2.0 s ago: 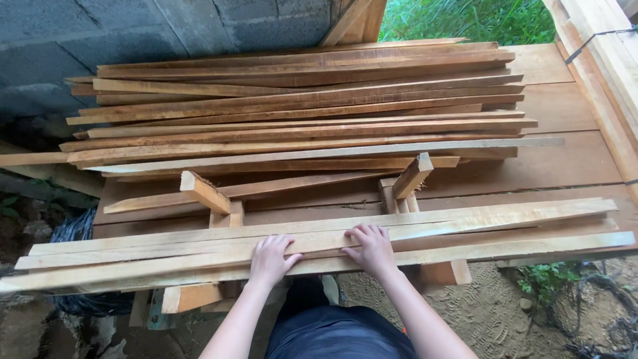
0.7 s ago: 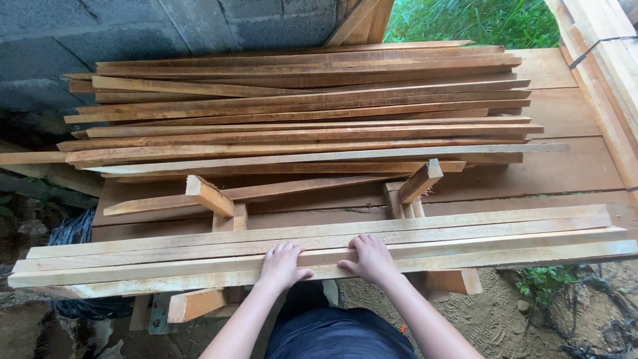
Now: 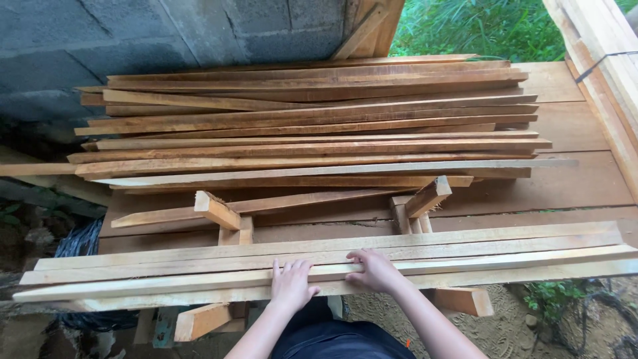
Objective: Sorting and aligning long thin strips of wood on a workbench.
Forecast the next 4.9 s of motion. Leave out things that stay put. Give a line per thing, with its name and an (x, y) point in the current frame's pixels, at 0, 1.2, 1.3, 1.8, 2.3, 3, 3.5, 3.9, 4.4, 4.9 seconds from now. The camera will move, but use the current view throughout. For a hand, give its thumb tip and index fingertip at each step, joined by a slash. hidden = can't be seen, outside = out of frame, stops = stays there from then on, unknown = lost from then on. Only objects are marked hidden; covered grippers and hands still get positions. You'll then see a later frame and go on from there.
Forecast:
whitish pointed wood strip: (339, 169) (339, 169) (339, 169) (339, 169) (339, 169) (339, 169) (339, 169) (339, 169) (339, 169) (330, 180)
reddish-brown wood strip: (311, 149) (311, 149) (311, 149) (311, 149) (311, 149) (311, 149) (307, 158) (309, 163) (307, 101) (316, 133)
golden-brown wood strip: (305, 161) (305, 161) (305, 161) (305, 161) (305, 161) (305, 161) (302, 168) (308, 173) (309, 114) (307, 102)
left hand: (319, 289)/(307, 264) (317, 289)/(307, 262) (317, 290)/(309, 262) (318, 286)/(307, 259) (319, 277)/(309, 267) (303, 169)/(296, 160) (288, 174)/(278, 150) (286, 174)/(282, 157) (280, 105)/(282, 84) (288, 170)/(286, 169)
right hand: (346, 279)/(350, 259) (341, 276)/(349, 262) (338, 280)/(349, 270) (341, 271)/(340, 261) (337, 269)/(343, 265) (343, 154)/(354, 134) (344, 169)/(352, 143) (347, 168)/(353, 155) (363, 100)/(364, 85) (345, 165)/(348, 161)

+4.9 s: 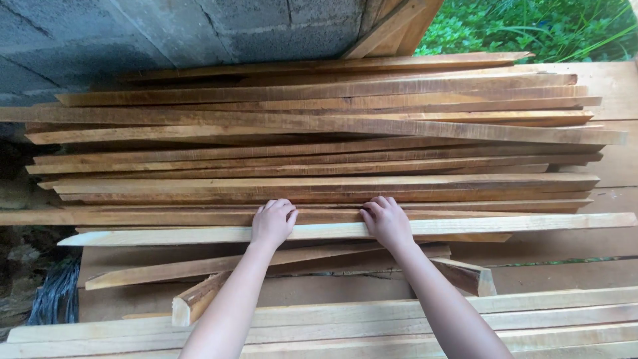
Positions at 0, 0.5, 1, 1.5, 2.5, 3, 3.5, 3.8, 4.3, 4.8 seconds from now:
long orange wood strip: (279, 216) (281, 214) (288, 215) (314, 223) outside (340, 345) (332, 349) (329, 351) (331, 344) (331, 338)
whitish pointed wood strip: (344, 230) (361, 231) stops
left hand: (296, 212)/(293, 210) (302, 225)/(291, 201) (281, 225)/(275, 204) (316, 223)/(319, 202) (335, 357)/(327, 328) (337, 343)/(329, 315) (337, 345)/(331, 321) (339, 348)/(331, 320) (336, 351)/(327, 293) (332, 351)/(325, 295)
right hand: (363, 212)/(367, 206) (352, 225)/(361, 203) (362, 224)/(366, 209) (354, 244)/(376, 205) (376, 355)/(386, 327) (374, 341)/(382, 316) (359, 346)/(358, 320) (358, 349)/(358, 323) (353, 345)/(361, 316) (345, 334)/(349, 310)

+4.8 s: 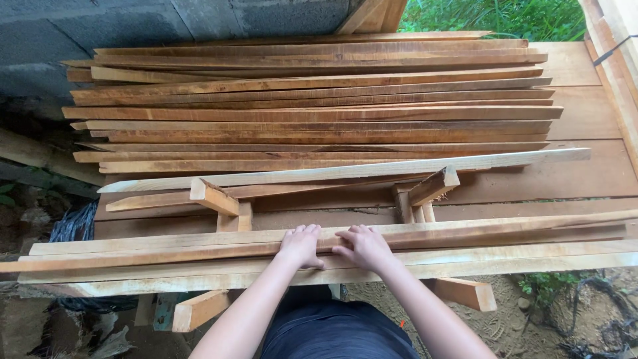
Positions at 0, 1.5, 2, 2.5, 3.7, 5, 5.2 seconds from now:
whitish pointed wood strip: (346, 171) (346, 171) (346, 171) (346, 171) (346, 171) (353, 180) (330, 155)
left hand: (322, 269)/(316, 225) (322, 261)/(316, 227) (322, 262)/(318, 227) (323, 263)/(318, 227) (326, 268)/(316, 238) stops
right hand: (334, 250)/(338, 234) (333, 246)/(335, 230) (336, 247)/(336, 229) (337, 249)/(337, 237) (331, 257)/(342, 238) (354, 190)/(355, 177) (353, 160)/(352, 150)

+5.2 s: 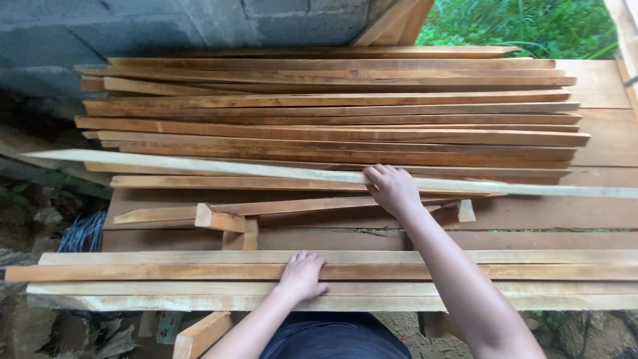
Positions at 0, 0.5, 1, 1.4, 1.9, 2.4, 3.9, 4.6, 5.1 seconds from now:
pale straight wood strip: (339, 290) (339, 290) (339, 290) (339, 290) (339, 290) (339, 290) (335, 283) (338, 279) (346, 313)
long orange wood strip: (329, 271) (336, 279) (336, 279) (336, 279) (336, 279) (332, 281) (350, 246) stops
whitish pointed wood strip: (344, 177) (329, 243) (332, 258) (333, 261) (331, 260) (334, 263) (337, 278) (341, 264) (341, 264)
pale wood strip with dark bark end: (341, 303) (341, 303) (341, 303) (341, 303) (341, 303) (341, 303) (337, 292) (341, 272) (345, 275)
left hand: (328, 288)/(321, 260) (349, 254)/(340, 228) (321, 262)/(314, 248) (329, 270)/(316, 250) (327, 287)/(314, 247) (320, 289)/(311, 263) (322, 303)/(327, 268) (319, 291)/(322, 270) (322, 327)/(319, 300)
right hand: (367, 184)/(367, 174) (357, 257)/(362, 237) (346, 263)/(353, 251) (349, 265)/(357, 252) (342, 278)/(355, 248) (348, 282)/(358, 253) (367, 307)/(362, 269) (368, 291)/(364, 271) (364, 326)/(370, 300)

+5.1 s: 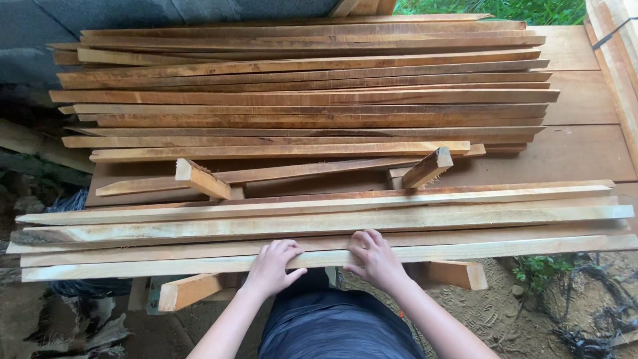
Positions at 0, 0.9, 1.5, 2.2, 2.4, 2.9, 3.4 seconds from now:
pale wood strip with dark bark end: (324, 222) (324, 222) (324, 222) (324, 222) (321, 226) (323, 234) (326, 241)
left hand: (304, 271)/(301, 248) (312, 270)/(308, 247) (311, 267)/(306, 249) (314, 270)/(305, 254) (316, 272)/(303, 258) (318, 254)/(304, 226) (313, 256)/(300, 231)
right hand: (344, 268)/(350, 245) (349, 265)/(353, 248) (349, 266)/(349, 246) (332, 242)/(339, 223) (326, 235)/(331, 220) (332, 245)/(335, 228) (331, 250)/(336, 236)

